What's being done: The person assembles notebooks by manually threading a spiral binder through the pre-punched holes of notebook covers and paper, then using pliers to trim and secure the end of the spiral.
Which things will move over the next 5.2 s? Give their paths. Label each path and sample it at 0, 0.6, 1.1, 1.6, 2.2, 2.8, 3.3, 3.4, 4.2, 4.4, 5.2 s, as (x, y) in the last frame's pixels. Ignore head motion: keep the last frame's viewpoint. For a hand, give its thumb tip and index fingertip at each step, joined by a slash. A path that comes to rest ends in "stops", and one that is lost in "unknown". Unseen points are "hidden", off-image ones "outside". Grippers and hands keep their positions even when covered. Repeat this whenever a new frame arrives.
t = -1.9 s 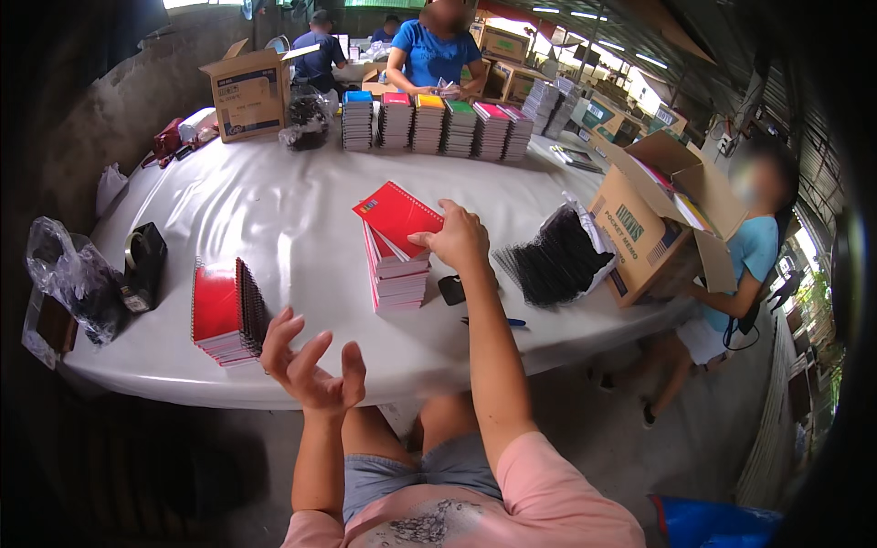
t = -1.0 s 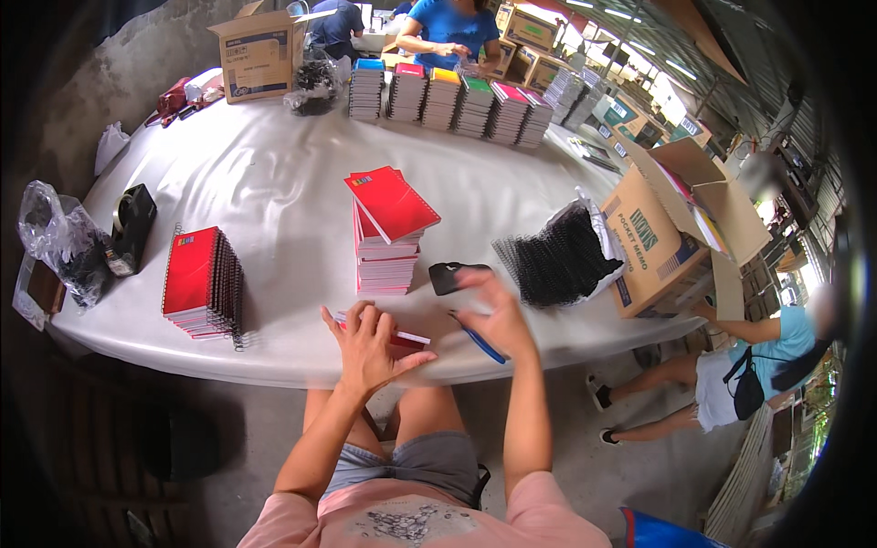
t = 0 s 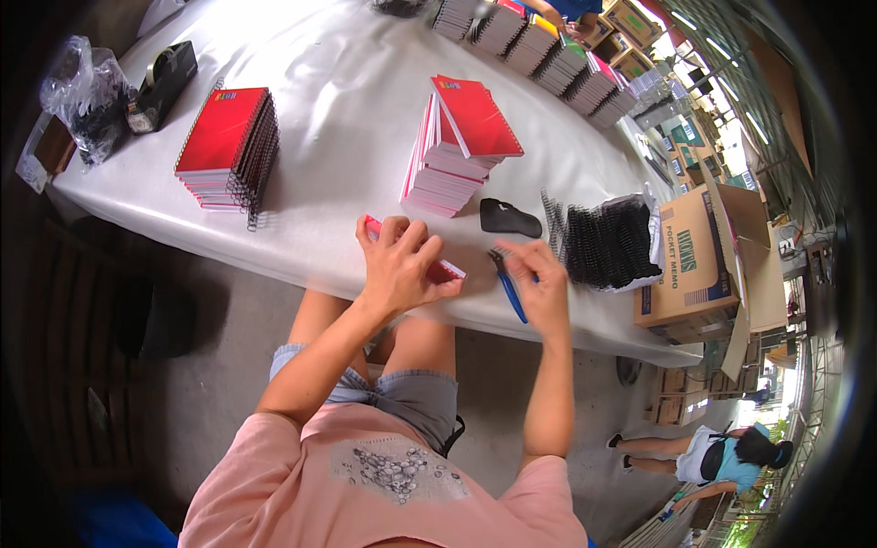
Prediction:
red notebook: (415, 255) (417, 253) (421, 253) (421, 253) (406, 256) (407, 252) (394, 252) (415, 257) (422, 260) (426, 262) (432, 263)
black spiral coil: (504, 259) (487, 279) (486, 279) (487, 297) (474, 301) (466, 297) (473, 305) (470, 290) (464, 292) (454, 275) (448, 262)
black rubber pad: (510, 219) (510, 219) (510, 219) (510, 220) (449, 267) (454, 263) (464, 285) (459, 269) (459, 269) (449, 244) (424, 234)
left hand: (453, 276)/(428, 255) (453, 275)/(431, 256) (457, 277)/(431, 255) (455, 285)/(430, 251) (444, 287)/(409, 253) (435, 287)/(402, 254) (430, 269)/(391, 240) (441, 279)/(405, 241) (432, 275)/(403, 231) (434, 275)/(404, 219) (440, 276)/(390, 210)
right hand: (509, 255)/(503, 239) (475, 285)/(476, 271) (467, 281)/(464, 266) (512, 245)/(505, 221) (455, 286)/(445, 262) (462, 276)/(447, 256) (462, 291)/(457, 265) (466, 280)/(455, 258) (460, 267)/(454, 246) (454, 254)/(439, 230) (433, 247)/(416, 221)

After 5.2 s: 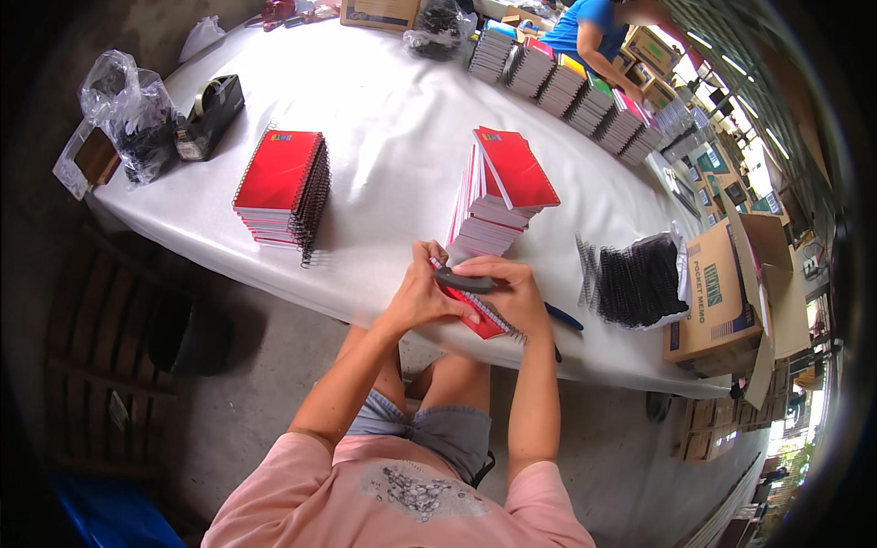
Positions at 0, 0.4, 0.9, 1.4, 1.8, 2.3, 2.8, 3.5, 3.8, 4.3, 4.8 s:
red notebook: (471, 307) (467, 304) (478, 288) (480, 290) (476, 288) (461, 281) (458, 281) (283, 158) (284, 173) (290, 169) (272, 168)
black spiral coil: (486, 307) (479, 303) (486, 278) (489, 285) (483, 283) (469, 276) (456, 253) (256, 135) (252, 169) (258, 161) (246, 163)
black rubber pad: (466, 281) (564, 255) (550, 269) stops
blue-handled pliers: (558, 325) (558, 325) (545, 325) (498, 330) (490, 327) (489, 339) (553, 315) (549, 324) stops
left hand: (479, 319)/(433, 257) (457, 280)/(433, 258) (451, 280)/(442, 258) (464, 296)/(458, 287) (464, 300)/(458, 287) (453, 289)/(443, 271) (405, 255)/(392, 228) (239, 205)/(223, 190) (252, 196)/(238, 184) (239, 183)/(254, 169) (156, 252)/(151, 229)
right hand: (473, 292)/(459, 269) (565, 271)/(563, 246) (534, 330)/(550, 305) (481, 343)/(490, 313) (476, 341)/(484, 311) (484, 349)/(484, 320) (534, 313)/(543, 286) (336, 111)/(344, 101) (302, 133)/(310, 126) (322, 124)/(315, 131) (556, 166)/(589, 160)

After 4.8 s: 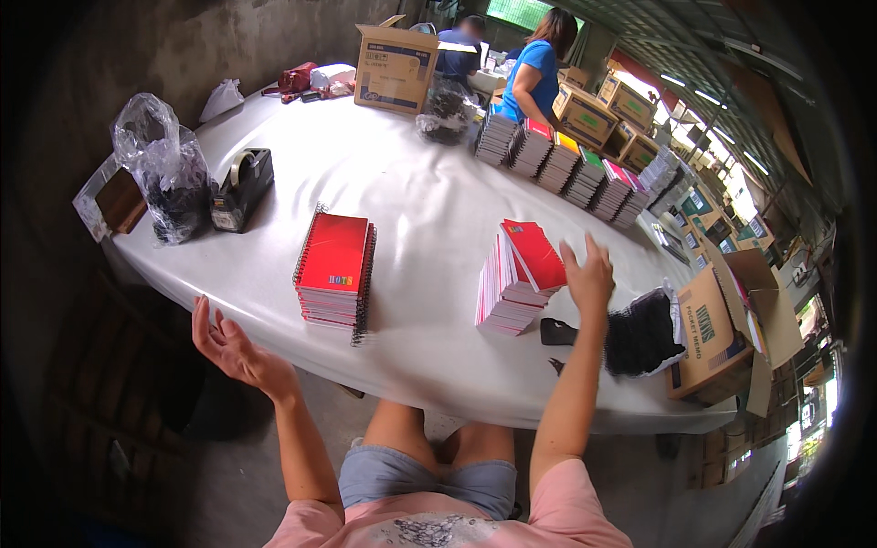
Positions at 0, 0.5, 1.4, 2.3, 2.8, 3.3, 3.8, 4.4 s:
red notebook: (536, 255) (536, 255) (480, 363) stops
black spiral coil: hidden hidden hidden (533, 363) (527, 371) (522, 369) (534, 377) (516, 399)
black rubber pad: (560, 332) (560, 332) (560, 332) (560, 332) (560, 332) (560, 332) (560, 332) (562, 367)
left hand: (217, 322)/(205, 298) (501, 385)/(498, 365) (509, 376)/(493, 360) (507, 370)/(484, 355) (512, 372)/(488, 356) (513, 368)/(488, 357) (509, 377)/(484, 358) (510, 385)/(483, 364)
right hand: (562, 246)/(588, 235) (574, 282)/(578, 275) (584, 330)/(594, 318) (536, 362)/(530, 351) (521, 368)/(512, 365) (512, 365)/(515, 364) (542, 362)/(531, 347) (550, 371)/(544, 355)

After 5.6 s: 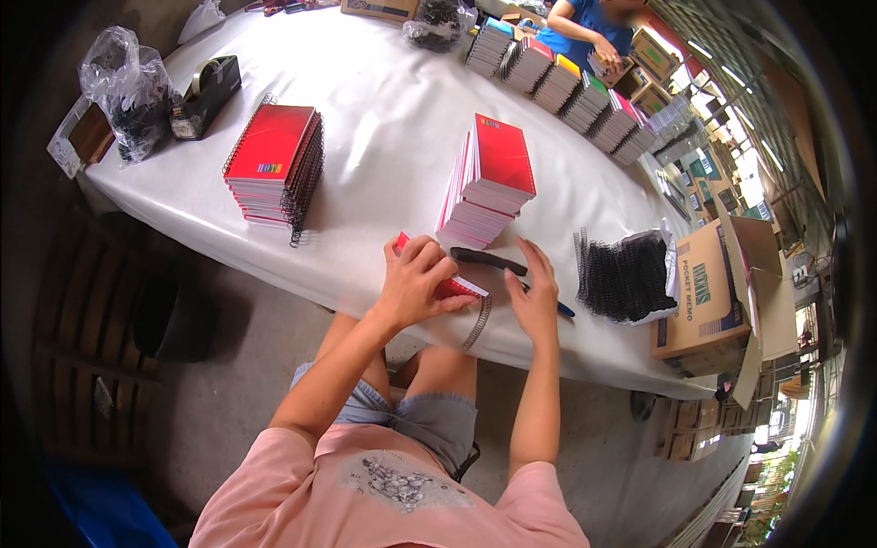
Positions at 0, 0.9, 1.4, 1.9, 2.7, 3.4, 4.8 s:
red notebook: (443, 271) (440, 273) (444, 285) (446, 288) (441, 282) (434, 282) (425, 282)
black spiral coil: (478, 323) (500, 325) (500, 329) (497, 331) (490, 316) (474, 311) (433, 289)
black rubber pad: (489, 260) (482, 265) (518, 269) (470, 292) (460, 270) (455, 283) (423, 260)
left hand: (470, 301)/(447, 274) (470, 308)/(445, 274) (471, 304)/(438, 276) (467, 303)/(437, 276) (448, 292)/(417, 247) (442, 295)/(408, 229) (432, 300)/(405, 234)
right hand: (506, 273)/(519, 243) (499, 299)/(487, 280) (511, 283)/(504, 263) (491, 305)/(477, 287) (471, 287)/(460, 266) (466, 287)/(459, 264) (441, 276)/(427, 255)

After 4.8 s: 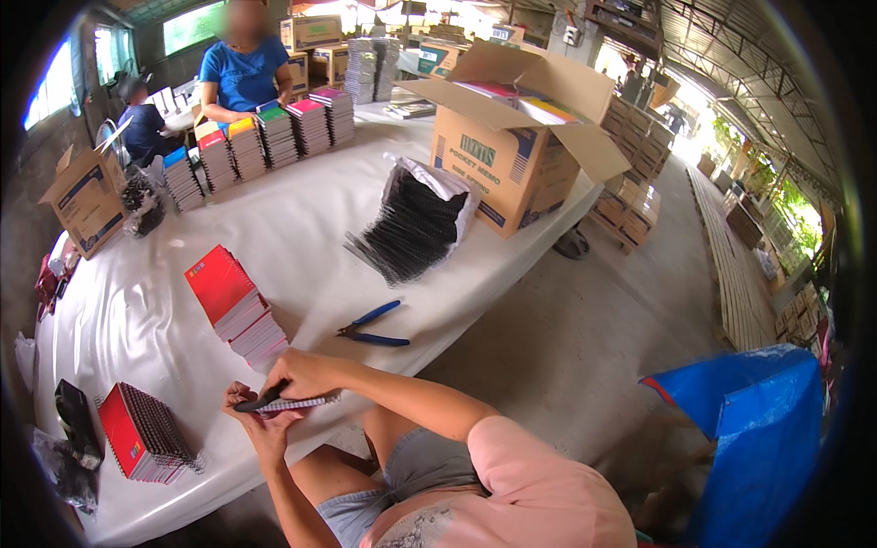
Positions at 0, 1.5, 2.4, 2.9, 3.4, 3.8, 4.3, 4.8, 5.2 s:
red notebook: (285, 406) (272, 384) (260, 385) (253, 386) (251, 411) (153, 404) (107, 447) (124, 425) (126, 424)
black spiral coil: (293, 404) (270, 375) (256, 378) (247, 382) (227, 401) (128, 399) (109, 468) (114, 443) (113, 438)
black rubber pad: (263, 397) (333, 291) stops
blue-handled pliers: (371, 327) (309, 400) (295, 412) (325, 385) (351, 342) stops
left hand: (299, 413)/(242, 390) (285, 390)/(267, 384) (281, 397)/(262, 389) (258, 399)/(227, 396) (217, 428)/(202, 422) (144, 488)/(127, 484) (142, 469)/(124, 464) (141, 452)/(122, 441) (145, 454)/(125, 444)
right hand: (286, 393)/(264, 390) (317, 413)/(298, 392) (303, 420)/(287, 397) (334, 396)/(318, 375) (305, 376)/(295, 338) (154, 335)/(153, 302) (119, 449)/(90, 458) (119, 368)/(112, 366) (114, 370)/(115, 372)

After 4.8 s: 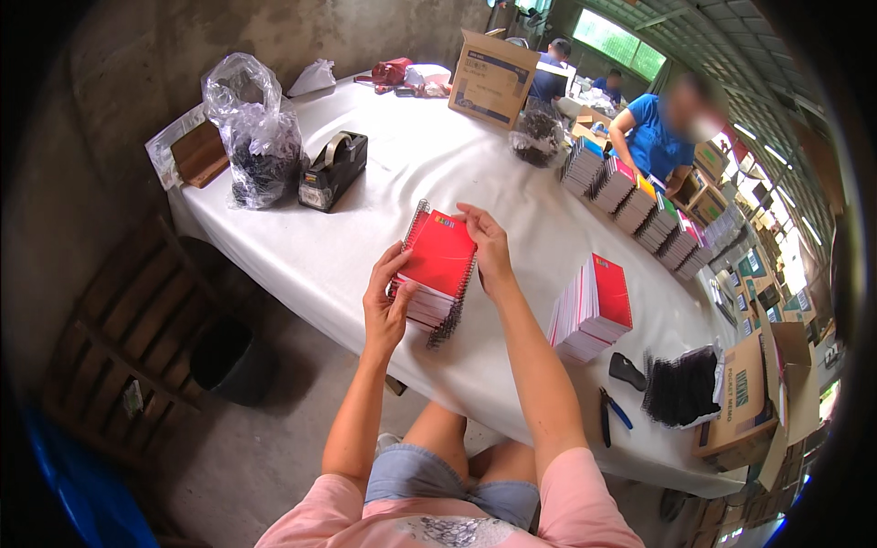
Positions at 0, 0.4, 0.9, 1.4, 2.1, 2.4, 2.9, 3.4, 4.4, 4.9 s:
red notebook: (611, 290) (611, 290) (611, 290) (633, 279) (549, 382) stops
black spiral coil: hidden hidden hidden hidden hidden hidden (652, 375) (600, 402) (593, 424) (592, 424)
black rubber pad: (628, 371) (628, 371) (628, 371) (628, 371) (618, 366) (627, 361) (627, 361) (627, 361) (622, 356) (614, 397)
left hand: (415, 277)/(404, 248) (416, 283)/(405, 253) (342, 295)/(317, 270) (478, 359)/(454, 330) (571, 410)/(561, 377) (569, 407)/(556, 383) (576, 407)/(564, 385) (574, 408)/(562, 386) (574, 410)/(563, 381) (567, 409)/(555, 380)
right hand: (467, 216)/(457, 205) (458, 210)/(446, 208) (609, 269)/(634, 254) (631, 302)/(639, 300) (615, 381)/(621, 358) (643, 368)/(647, 362) (663, 361)/(665, 341) (599, 406)/(601, 393) (622, 372)/(620, 359) (605, 403)/(607, 383)

